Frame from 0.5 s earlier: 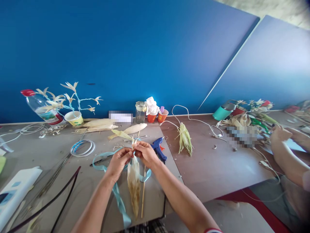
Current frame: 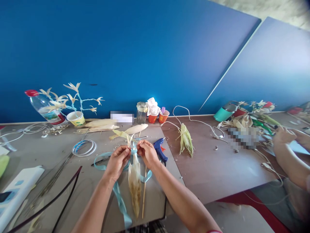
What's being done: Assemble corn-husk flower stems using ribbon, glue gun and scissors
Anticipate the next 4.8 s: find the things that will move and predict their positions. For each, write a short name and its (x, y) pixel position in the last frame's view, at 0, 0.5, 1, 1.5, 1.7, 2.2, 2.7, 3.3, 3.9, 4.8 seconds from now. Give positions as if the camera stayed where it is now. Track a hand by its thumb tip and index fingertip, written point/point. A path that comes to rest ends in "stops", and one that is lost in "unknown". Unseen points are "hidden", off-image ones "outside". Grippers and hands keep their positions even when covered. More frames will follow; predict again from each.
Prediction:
small pale corn-husk flower: (130, 140) (124, 139) (120, 138) (123, 138) (124, 138) (124, 138) (123, 139) (124, 139) (126, 142) (121, 150)
left hand: (130, 150)/(129, 149) (125, 148)/(124, 147) (123, 147)/(122, 145) (124, 147)/(123, 146) (125, 148)/(125, 146) (126, 148)/(127, 146) (125, 147)/(126, 146) (124, 146)/(125, 147) (127, 148)/(124, 145) (125, 150)/(125, 146)
right hand: (140, 143)/(140, 145) (135, 145)/(134, 150) (126, 158)/(125, 156) (128, 159)/(125, 161) (129, 158)/(126, 160) (131, 158)/(128, 160) (131, 159)/(128, 161) (130, 155)/(131, 159) (133, 156)/(132, 152) (179, 141)/(183, 138)

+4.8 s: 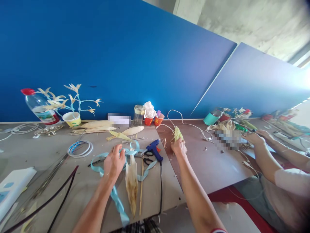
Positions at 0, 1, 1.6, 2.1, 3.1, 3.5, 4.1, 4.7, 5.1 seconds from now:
small pale corn-husk flower: (120, 150) (113, 150) hidden hidden hidden hidden hidden hidden hidden
bunch of green corn husks: (178, 135) (165, 139) stops
single yellow-green corn husk: (120, 136) (120, 136) (129, 137) (131, 162) (131, 150) (131, 146) (135, 145) stops
left hand: (123, 150)/(123, 146) (118, 146)/(118, 145) (119, 146)/(117, 142) (124, 146)/(123, 143) (132, 151)/(129, 153) (132, 150)/(130, 152) (133, 151)/(133, 150) (134, 152)/(133, 152) (134, 151)/(131, 153)
right hand: (173, 142)/(177, 139) (133, 141)/(133, 137) (143, 138)/(140, 139) (141, 136)/(139, 133) (135, 149)/(136, 153) (131, 149)/(134, 151) (137, 145)/(138, 149) (139, 143)/(138, 149) (136, 147)/(137, 149)

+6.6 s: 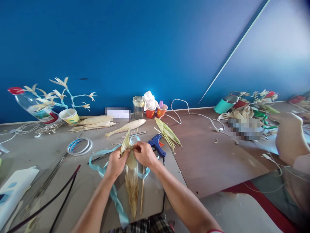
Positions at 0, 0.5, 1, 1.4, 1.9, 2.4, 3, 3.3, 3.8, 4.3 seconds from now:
small pale corn-husk flower: hidden hidden hidden (128, 148) (119, 146) (120, 146) (122, 146) (122, 146) (122, 147) (125, 149)
single yellow-green corn husk: (128, 149) (130, 149) (78, 145) (89, 151) stops
thin corn-husk strip: hidden hidden (151, 132) (131, 144) (125, 144) (129, 145) (133, 147) (133, 144) (133, 145) (131, 150)
left hand: (130, 150)/(128, 155) (131, 150)/(130, 153) (90, 139)/(100, 140) (128, 148)/(131, 145) (125, 146)/(124, 149) (124, 146)/(124, 149) (129, 148)/(127, 155) (129, 149)/(127, 156) (128, 148)/(127, 154) (125, 150)/(126, 153)
right hand: (136, 151)/(132, 151) (136, 148)/(134, 148) (151, 132)/(151, 134) (130, 149)/(134, 152) (132, 153)/(129, 148) (137, 142)/(136, 144) (140, 140)/(144, 148) (141, 142)/(141, 141) (137, 141)/(141, 146) (135, 144)/(140, 151)

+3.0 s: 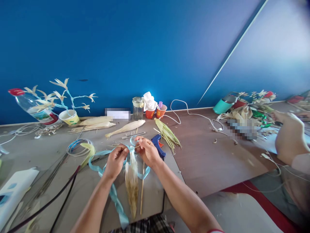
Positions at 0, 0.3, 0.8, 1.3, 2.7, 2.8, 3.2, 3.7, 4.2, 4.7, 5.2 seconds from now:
small pale corn-husk flower: (122, 147) (122, 147) (122, 148) (125, 150) (118, 148) (116, 148) (121, 149) (122, 146) (130, 152) (127, 150) (128, 153)
left hand: (128, 149)/(126, 155) (129, 149)/(127, 157) (128, 148)/(127, 155) (125, 150)/(126, 154) (121, 147)/(121, 150) (118, 146)/(119, 148) (121, 146)/(122, 148) (128, 148)/(127, 153) (134, 154)/(132, 155) (132, 151)/(130, 154) (134, 153)/(132, 154)
right hand: (140, 141)/(143, 149) (141, 142)/(141, 141) (137, 141)/(141, 146) (134, 145)/(140, 151) (140, 138)/(140, 152) (141, 139)/(137, 146) (134, 144)/(132, 146) (133, 144)/(138, 151) (132, 145)/(137, 152) (138, 140)/(132, 144) (131, 150)/(131, 150)

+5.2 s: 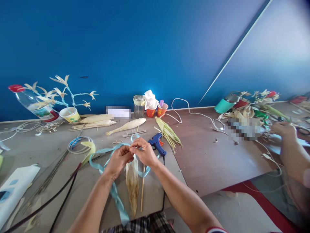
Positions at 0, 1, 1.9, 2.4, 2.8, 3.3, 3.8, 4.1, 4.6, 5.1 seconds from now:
small pale corn-husk flower: (129, 151) (130, 150) (129, 151) (121, 145) (122, 145) (131, 148) (124, 145) (126, 147) (129, 147) (130, 145)
thin corn-husk strip: (131, 150) (134, 148) (137, 146) (128, 146) (128, 147) (134, 146) (129, 144) (133, 143) (134, 144) (133, 146)
left hand: (135, 151)/(132, 152) (135, 151)/(132, 152) (132, 151)/(131, 150) (124, 144)/(121, 144) (126, 145)/(124, 145) (133, 148)/(132, 151) (127, 146)/(127, 148) (130, 146)/(129, 149) (132, 147)/(130, 151) (132, 147)/(132, 151)
right hand: (132, 148)/(132, 148) (134, 145)/(133, 144) (140, 140)/(142, 143) (132, 149)/(129, 140) (129, 150)/(128, 145) (137, 143)/(136, 144) (133, 144)/(131, 143) (138, 140)/(138, 143) (137, 142)/(136, 146) (134, 143)/(139, 149)

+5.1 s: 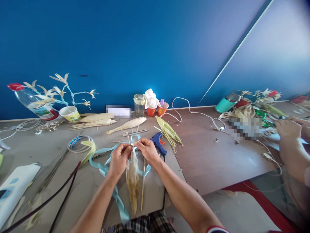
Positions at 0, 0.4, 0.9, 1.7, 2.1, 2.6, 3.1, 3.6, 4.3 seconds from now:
right hand: (134, 142)/(139, 148) (133, 147)/(131, 142) (134, 141)/(140, 151) (135, 143)/(133, 146) (136, 140)/(140, 146) (133, 144)/(133, 147) (136, 141)/(139, 145) (139, 140)/(138, 143) (138, 139)/(138, 143)

